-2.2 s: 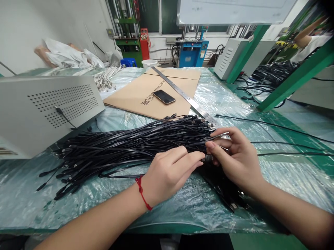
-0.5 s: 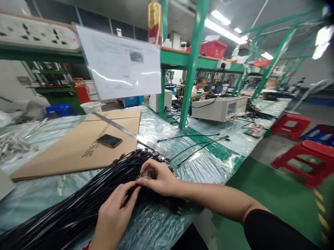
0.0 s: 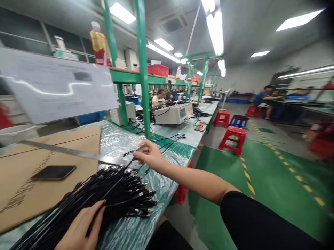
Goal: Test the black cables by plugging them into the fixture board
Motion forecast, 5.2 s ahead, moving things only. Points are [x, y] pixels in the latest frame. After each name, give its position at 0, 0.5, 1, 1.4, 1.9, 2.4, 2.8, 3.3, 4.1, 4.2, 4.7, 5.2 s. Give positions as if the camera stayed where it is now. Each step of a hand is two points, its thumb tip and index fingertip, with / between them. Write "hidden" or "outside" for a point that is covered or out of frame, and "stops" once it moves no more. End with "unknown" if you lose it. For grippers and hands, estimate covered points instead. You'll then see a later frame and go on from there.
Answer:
small metal clippers: [140, 149] [181, 124] [166, 147] [139, 215] [136, 207] [142, 206] [139, 212] [137, 215] [138, 193] [138, 193] [135, 217] [133, 216]
black USB cable: [112, 186] [158, 140] [156, 154] stops
black USB cable: hidden hidden hidden [141, 212] [142, 206] [148, 205] [150, 205] [151, 204] [153, 200] [152, 201] stops
right hand: [133, 154]/[139, 149] [178, 120]/[181, 123] [161, 150]/[164, 149] [134, 223]/[138, 213] [132, 211]/[138, 204] [137, 211]/[141, 202] [134, 217]/[133, 209] [133, 217]/[131, 214] [131, 201]/[138, 193] [132, 201]/[137, 194] [133, 218]/[131, 212] [132, 217]/[127, 213]

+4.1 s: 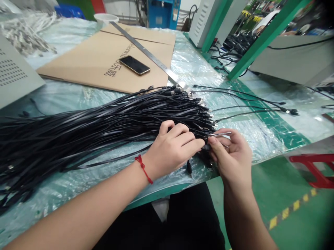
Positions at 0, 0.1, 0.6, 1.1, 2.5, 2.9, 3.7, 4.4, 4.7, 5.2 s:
small metal clippers: [219, 136] [219, 136] [209, 157] [208, 155] [231, 146] [303, 115] outside [185, 79] [192, 91] [199, 108]
black USB cable: [205, 147] [204, 147] [204, 149] [203, 148] [196, 141] [206, 118] [262, 98] hidden hidden hidden
black USB cable: hidden hidden hidden hidden hidden hidden [202, 149] [163, 102] [167, 107] [173, 114]
left hand: [200, 147]/[201, 144] [200, 146]/[199, 144] [197, 144]/[196, 146] [197, 144]/[195, 146] [200, 149]/[202, 147] [190, 137]/[202, 122] [194, 151]/[201, 151] [160, 107]/[162, 103] [160, 109]/[167, 108] [166, 115]/[170, 115]
right hand: [209, 138]/[215, 135] [208, 139]/[215, 136] [201, 153]/[209, 150] [201, 152]/[206, 148] [220, 147]/[224, 142] [301, 104]/[319, 110] outside [180, 85]/[182, 80] [184, 102]/[187, 90] [188, 116]/[192, 105]

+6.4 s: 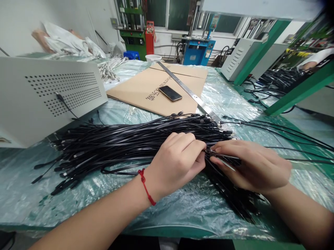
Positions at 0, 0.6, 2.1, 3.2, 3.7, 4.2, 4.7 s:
small metal clippers: [220, 158] [218, 129] [222, 131] hidden [269, 99] [230, 139] [233, 152]
black USB cable: [206, 151] [214, 146] [209, 145] outside hidden hidden hidden
black USB cable: hidden hidden hidden hidden [222, 151] [205, 141] [209, 150]
left hand: [201, 149]/[205, 151] [206, 150]/[210, 143] [204, 148]/[207, 145] [219, 178]/[225, 181] [215, 157]/[223, 148] [201, 143]/[204, 141] [210, 149]/[208, 147]
right hand: [211, 157]/[211, 153] [212, 135]/[211, 131] [215, 137]/[217, 131] unknown

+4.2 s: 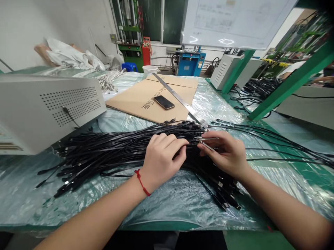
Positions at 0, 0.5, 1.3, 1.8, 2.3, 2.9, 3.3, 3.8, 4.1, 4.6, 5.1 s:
small metal clippers: [208, 142] [208, 152] [206, 155] [210, 147] [211, 148] [213, 142] [209, 153] [208, 159] [206, 159] [211, 141] [210, 162]
black USB cable: [189, 144] [191, 152] [188, 153] [191, 151] [193, 152] [192, 152] [190, 153] [190, 154] [191, 154] [192, 153] [194, 155]
left hand: [185, 147]/[188, 145] [192, 151]/[191, 150] [193, 153]/[191, 153] [194, 153]/[191, 151] [194, 154]/[196, 149] [196, 156]/[194, 151] [191, 153]/[193, 152] [192, 154]/[193, 153] [191, 155]/[192, 154] [193, 155]/[194, 150] [192, 159]/[194, 155]
right hand: [200, 146]/[203, 137] [199, 155]/[203, 148] [198, 158]/[199, 153] [201, 151]/[204, 143] [202, 152]/[207, 141] [204, 147]/[207, 140] [199, 157]/[207, 148] [199, 161]/[201, 154] [199, 160]/[200, 156] [202, 144]/[205, 138] [200, 163]/[207, 156]

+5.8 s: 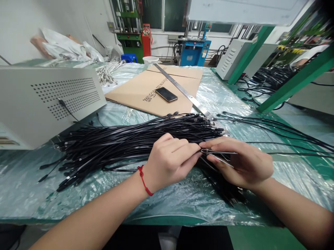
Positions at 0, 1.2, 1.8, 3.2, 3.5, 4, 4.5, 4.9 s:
small metal clippers: [216, 155] [222, 144] [219, 138] hidden [249, 106] [222, 157] [219, 157] [219, 156]
black USB cable: [201, 150] [202, 148] [205, 148] [278, 122] stops
black USB cable: hidden hidden hidden [224, 166] [214, 155] [205, 150] stops
left hand: [200, 153]/[199, 151] [201, 152]/[202, 149] [198, 151]/[201, 146] [213, 168]/[224, 168] [211, 158]/[215, 152] [202, 152]/[205, 152] [201, 152]/[204, 154] [200, 153]/[203, 154]
right hand: [207, 156]/[209, 151] [209, 147]/[214, 140] [209, 142]/[213, 134] unknown

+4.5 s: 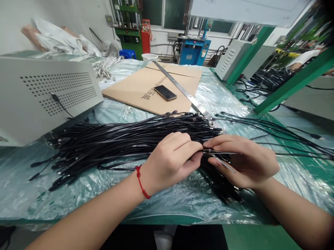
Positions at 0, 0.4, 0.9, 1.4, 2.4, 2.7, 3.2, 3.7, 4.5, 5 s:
small metal clippers: [218, 156] [218, 156] [220, 158] [219, 153] [215, 158] [214, 157] [214, 158] [215, 138] [226, 129] hidden
black USB cable: [202, 150] [202, 151] [204, 151] [203, 149] [201, 151] [200, 150] [200, 151] [200, 144] [195, 138] hidden
left hand: [199, 152]/[202, 153] [198, 152]/[201, 154] [200, 154]/[204, 153] [200, 154]/[202, 153] [199, 152]/[197, 150] [198, 151]/[197, 151] [198, 151]/[195, 153] [197, 149]/[199, 145] [191, 142]/[197, 136] [206, 163]/[213, 155]
right hand: [208, 157]/[213, 153] [209, 156]/[211, 155] [209, 158]/[213, 155] [209, 154]/[214, 150] [205, 157]/[210, 153] [204, 158]/[209, 154] [203, 157]/[204, 155] [204, 145]/[209, 138] [215, 134]/[220, 127] unknown

